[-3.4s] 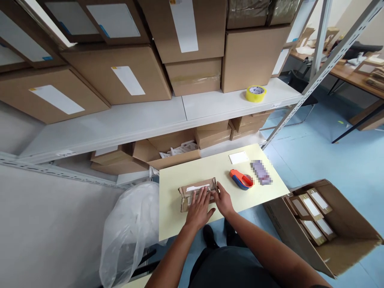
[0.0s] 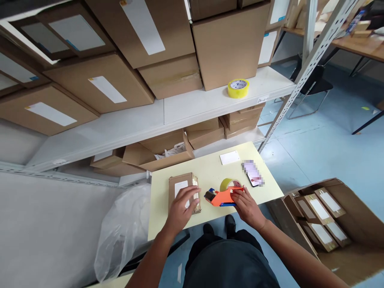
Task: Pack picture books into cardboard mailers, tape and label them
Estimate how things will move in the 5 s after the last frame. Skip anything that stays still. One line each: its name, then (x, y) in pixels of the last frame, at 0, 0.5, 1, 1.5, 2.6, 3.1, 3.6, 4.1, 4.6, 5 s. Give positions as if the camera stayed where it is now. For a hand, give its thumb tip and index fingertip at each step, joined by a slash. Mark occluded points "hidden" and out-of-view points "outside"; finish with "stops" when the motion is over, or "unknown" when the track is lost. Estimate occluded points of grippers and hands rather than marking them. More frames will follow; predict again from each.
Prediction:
brown cardboard mailer: (183, 194) (183, 194) (183, 194) (183, 194) (183, 197) (184, 197) (183, 197) (183, 196) (181, 203) (181, 203)
orange and blue tape dispenser: (224, 195) (219, 214) (213, 210) (211, 197) (208, 197) (208, 195) (207, 198) (207, 198) (206, 204) (208, 203)
left hand: (195, 197)/(197, 190) (206, 197)/(208, 206) (202, 193)/(202, 199) (199, 170)/(200, 173) (193, 177)/(192, 175) (196, 172)/(195, 173) (194, 177)/(192, 176) (198, 172)/(197, 172) (190, 178)/(189, 183) (192, 181)/(191, 182)
right hand: (235, 202)/(227, 197) (232, 227)/(225, 217) (217, 212)/(223, 219) (212, 195)/(217, 204) (211, 189)/(210, 198) (212, 187)/(209, 194) (211, 190)/(208, 196) (210, 190)/(207, 196) (212, 193)/(207, 204) (213, 194)/(207, 202)

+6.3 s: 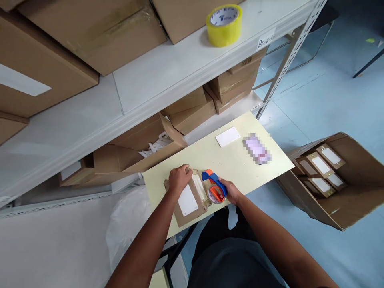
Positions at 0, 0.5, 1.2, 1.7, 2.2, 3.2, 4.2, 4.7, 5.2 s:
brown cardboard mailer: (187, 198) (189, 199) (186, 217) (189, 201) (191, 191) (190, 191) (190, 190) (187, 192) (186, 192)
orange and blue tape dispenser: (215, 186) (217, 191) (234, 210) (228, 197) (227, 198) (225, 198) (227, 215) stops
left hand: (189, 170)/(189, 167) (191, 172)/(192, 171) (196, 178)/(194, 175) (183, 172)/(185, 177) (189, 162)/(191, 166) (196, 166)/(192, 165) (197, 166)/(190, 165) (197, 169)/(194, 165) (199, 168)/(195, 165)
right hand: (218, 177)/(214, 184) (219, 181)/(215, 187) (236, 199)/(232, 206) (231, 186)/(227, 194) (228, 187)/(224, 196) (227, 188)/(222, 195) (229, 203)/(226, 212) unknown

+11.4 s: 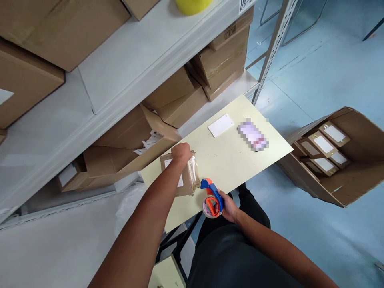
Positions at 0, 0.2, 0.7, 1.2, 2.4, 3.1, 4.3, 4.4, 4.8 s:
brown cardboard mailer: (179, 174) (179, 173) (180, 173) (181, 172) (179, 189) (183, 190) (193, 192) stops
orange and blue tape dispenser: (212, 198) (210, 200) (213, 205) hidden (231, 156) stops
left hand: (190, 154)/(187, 151) (194, 152)/(187, 148) (194, 154)/(186, 150) (186, 151)/(184, 149) (154, 182)/(154, 178) (159, 192)/(159, 193) (171, 195)/(171, 190) (172, 193)/(174, 189) (172, 192)/(177, 192)

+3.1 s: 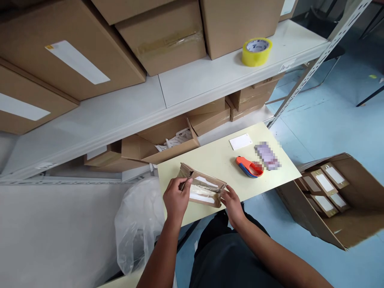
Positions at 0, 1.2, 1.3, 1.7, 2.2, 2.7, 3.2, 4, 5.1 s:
orange and blue tape dispenser: (249, 167) (249, 167) (249, 167) (249, 167) (249, 167) (246, 165) (244, 162) (203, 73) (192, 75)
left hand: (189, 180)/(187, 181) (189, 190)/(187, 187) (190, 189)/(189, 187) (188, 189)/(191, 190) (187, 189)/(188, 187) (203, 188)/(200, 178) (216, 188)/(209, 172) (206, 183)/(207, 171) (233, 145)/(233, 147)
right hand: (222, 192)/(223, 184) (227, 189)/(225, 179) (226, 188)/(224, 178) (227, 186)/(223, 179) (227, 185)/(224, 177) (249, 173)/(247, 166) (248, 170)/(245, 160) (209, 71)/(201, 65) (241, 154)/(242, 147)

